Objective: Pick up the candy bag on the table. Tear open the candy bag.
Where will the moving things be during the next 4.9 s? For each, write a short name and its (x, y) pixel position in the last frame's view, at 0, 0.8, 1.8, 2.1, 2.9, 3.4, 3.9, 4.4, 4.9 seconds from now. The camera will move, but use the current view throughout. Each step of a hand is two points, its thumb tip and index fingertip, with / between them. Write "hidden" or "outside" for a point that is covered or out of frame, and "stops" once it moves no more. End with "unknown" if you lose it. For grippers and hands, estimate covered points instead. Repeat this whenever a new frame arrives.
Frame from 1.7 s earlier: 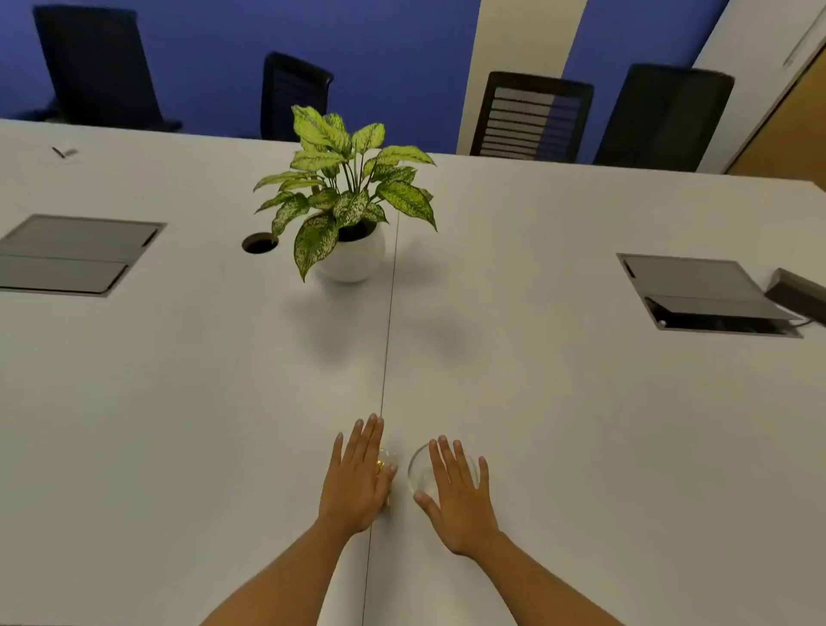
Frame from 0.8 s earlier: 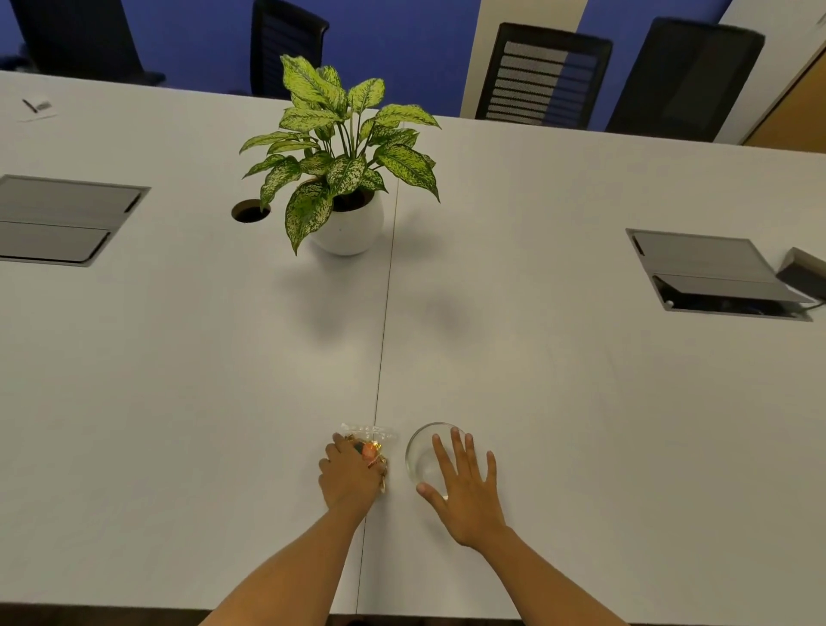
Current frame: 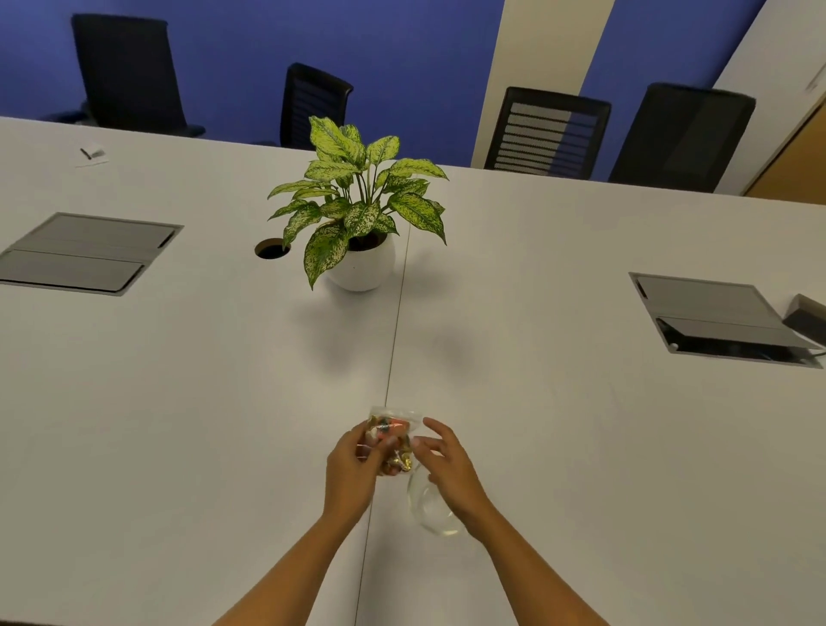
clear plastic candy bag: (392, 441) (413, 394) (434, 409) (423, 409) (422, 421) (428, 423) (430, 429) stops
bunch of wrapped candies: (392, 447) (412, 399) hidden hidden hidden hidden hidden hidden hidden
left hand: (391, 434)/(384, 418) (423, 396)/(406, 362) (432, 387)/(431, 398) (413, 398)/(422, 400) (429, 396)/(432, 401) (427, 399)/(432, 401) (431, 403)/(437, 404) (433, 394)/(446, 402) (439, 398)/(440, 397)
right hand: (411, 440)/(419, 419) (444, 373)/(431, 376) (424, 424)/(421, 419) (406, 450)/(406, 422) (414, 423)/(421, 408) (420, 426)/(423, 408) (435, 415)/(432, 417) (441, 397)/(440, 411) (446, 410)/(444, 410)

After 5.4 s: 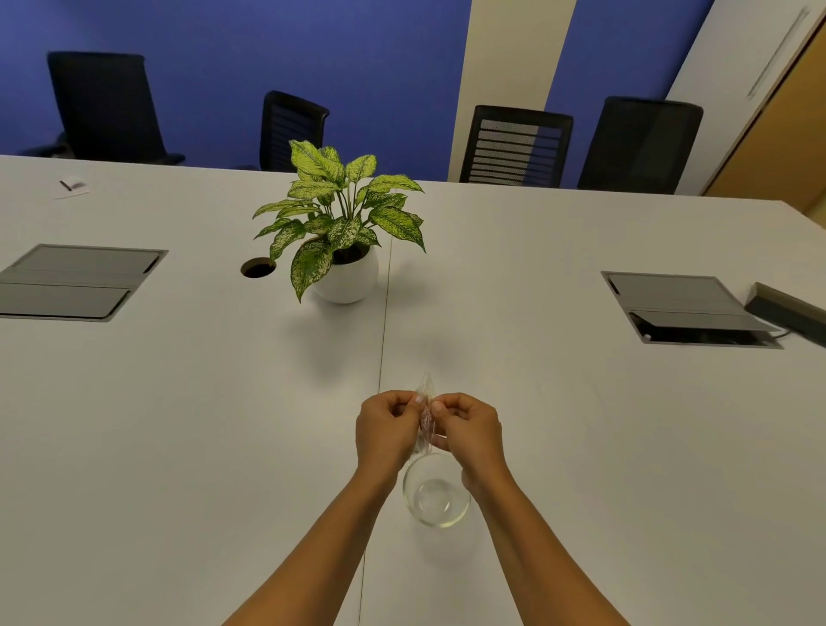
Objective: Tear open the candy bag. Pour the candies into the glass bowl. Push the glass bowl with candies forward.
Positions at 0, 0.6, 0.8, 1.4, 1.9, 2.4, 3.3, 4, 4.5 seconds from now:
clear plastic candy bag: (425, 418) (432, 430) (434, 433) (403, 429) (408, 473) (423, 474) (435, 462) (344, 459) (346, 505)
bunch of wrapped candies: hidden (432, 437) (434, 434) (389, 437) (397, 476) (419, 481) (438, 498) stops
left hand: (419, 394)/(426, 398) (403, 395)/(404, 397) (409, 407)/(407, 410) (354, 414)/(412, 423) (396, 455)/(399, 457) (408, 456)/(416, 466) (428, 442)/(418, 448) (329, 474)/(334, 476) (349, 534)/(325, 503)
right hand: (435, 405)/(429, 406) (468, 403)/(461, 409) (463, 403)/(461, 414) (439, 394)/(434, 397) (439, 440)/(435, 451) (446, 467)/(449, 471) (457, 469)/(457, 474) (450, 460)/(452, 438) (443, 508)/(461, 462)

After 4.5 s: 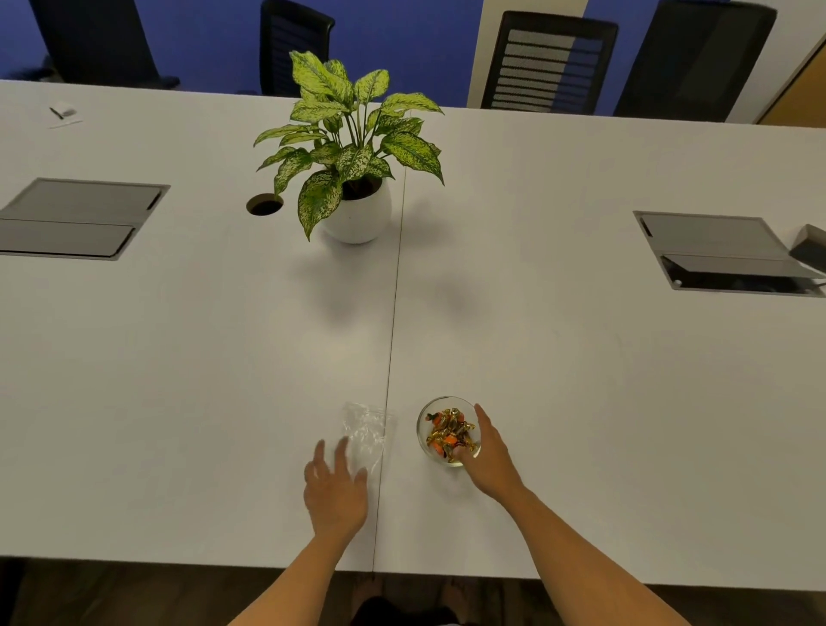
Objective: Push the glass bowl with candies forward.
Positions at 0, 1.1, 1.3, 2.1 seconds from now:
small glass bowl: (449, 431) (458, 423) (490, 382) (514, 197)
bunch of wrapped candies: (450, 435) (458, 427) (490, 385) (515, 199)
left hand: (364, 469)/(341, 440) (431, 430)/(441, 424) (463, 387)/(470, 377) (487, 204)/(497, 209)
right hand: (457, 449)/(476, 406) (480, 425)/(479, 414) (512, 385)/(508, 378) (528, 210)/(525, 206)

